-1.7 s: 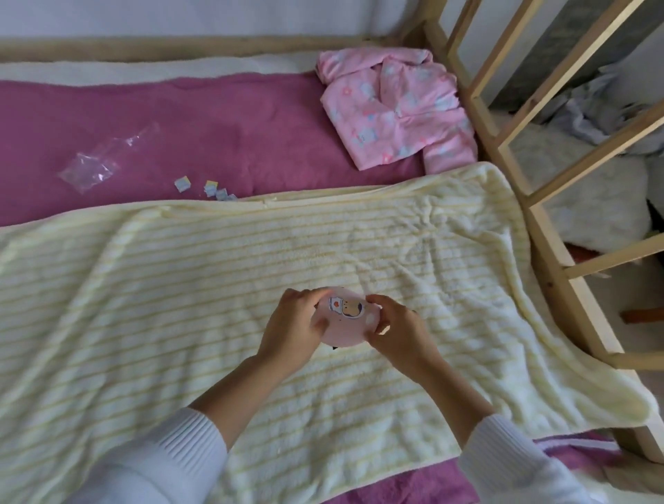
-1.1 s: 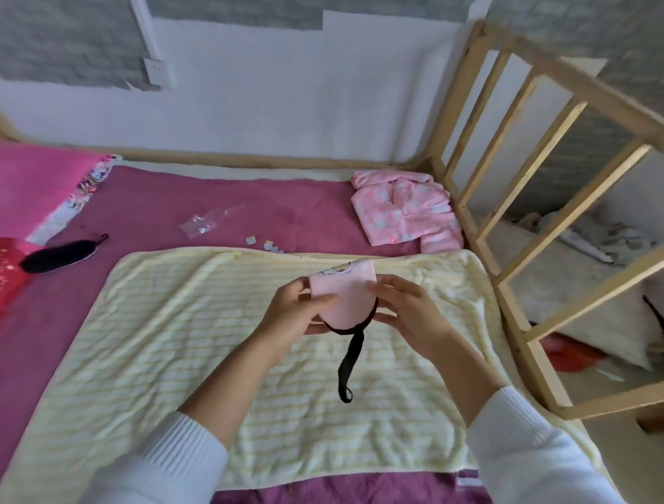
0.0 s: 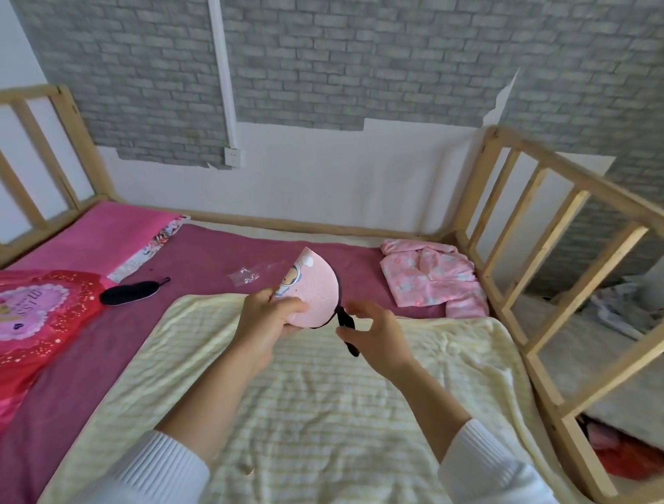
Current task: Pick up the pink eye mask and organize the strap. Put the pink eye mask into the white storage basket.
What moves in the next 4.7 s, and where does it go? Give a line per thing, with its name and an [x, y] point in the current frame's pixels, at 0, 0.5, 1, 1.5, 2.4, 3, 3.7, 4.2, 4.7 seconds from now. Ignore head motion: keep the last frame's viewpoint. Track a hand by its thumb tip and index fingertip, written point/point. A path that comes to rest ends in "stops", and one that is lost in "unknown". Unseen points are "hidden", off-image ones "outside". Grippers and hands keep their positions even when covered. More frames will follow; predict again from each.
pink eye mask: [310, 291] [281, 288] [289, 290] [279, 295] [310, 318] [219, 368] outside hidden outside
left hand: [305, 305]/[300, 300] [274, 301]/[268, 302] [286, 304]/[283, 303] [277, 312]/[279, 303] [275, 292]/[274, 289] [162, 358]/[167, 373] outside unknown
right hand: [338, 330]/[340, 312] [348, 301]/[348, 303] [382, 274]/[384, 266] [352, 266]/[335, 281] [319, 306]/[320, 292] [234, 350]/[232, 368] outside outside outside

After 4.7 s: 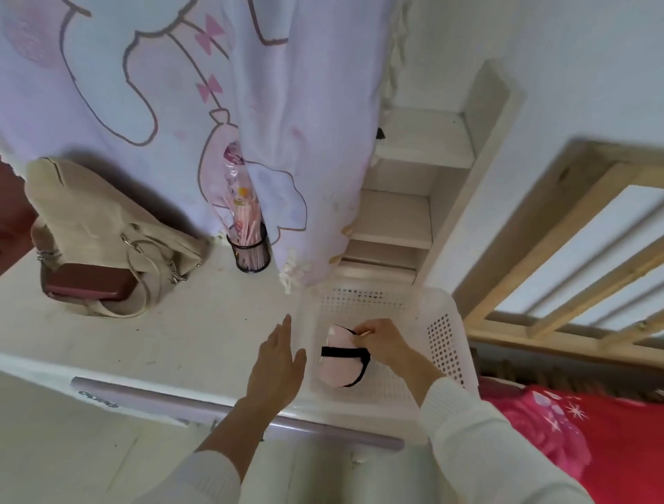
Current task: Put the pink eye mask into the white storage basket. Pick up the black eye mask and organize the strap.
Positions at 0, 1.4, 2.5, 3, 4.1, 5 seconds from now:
left hand: [301, 348]/[284, 313] outside outside outside unknown
right hand: [357, 340]/[351, 339] outside outside outside unknown

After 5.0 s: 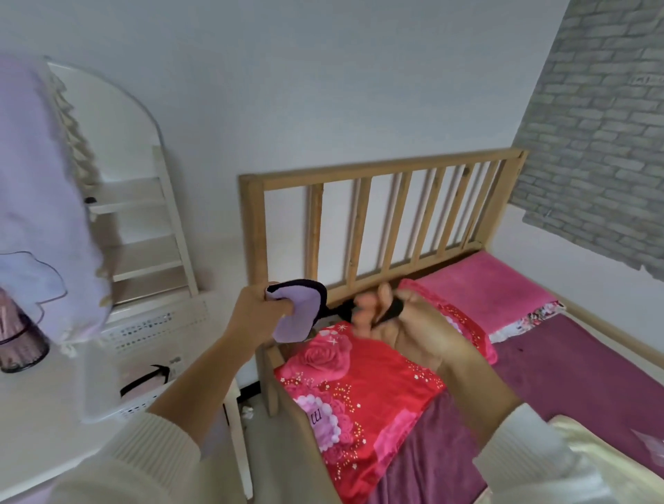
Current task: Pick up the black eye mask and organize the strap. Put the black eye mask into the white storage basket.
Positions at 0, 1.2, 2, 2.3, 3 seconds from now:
black eye mask with purple front: [298, 310] [283, 326] [186, 327] [180, 327] [190, 351]
left hand: [285, 308]/[291, 299] [272, 298]/[271, 305] [151, 322]/[150, 331] [100, 366]/[86, 351] [106, 390]/[77, 360]
right hand: [375, 294]/[355, 310] [290, 308]/[289, 315] [196, 310]/[200, 308] [192, 314]/[190, 311] [199, 339]/[210, 335]

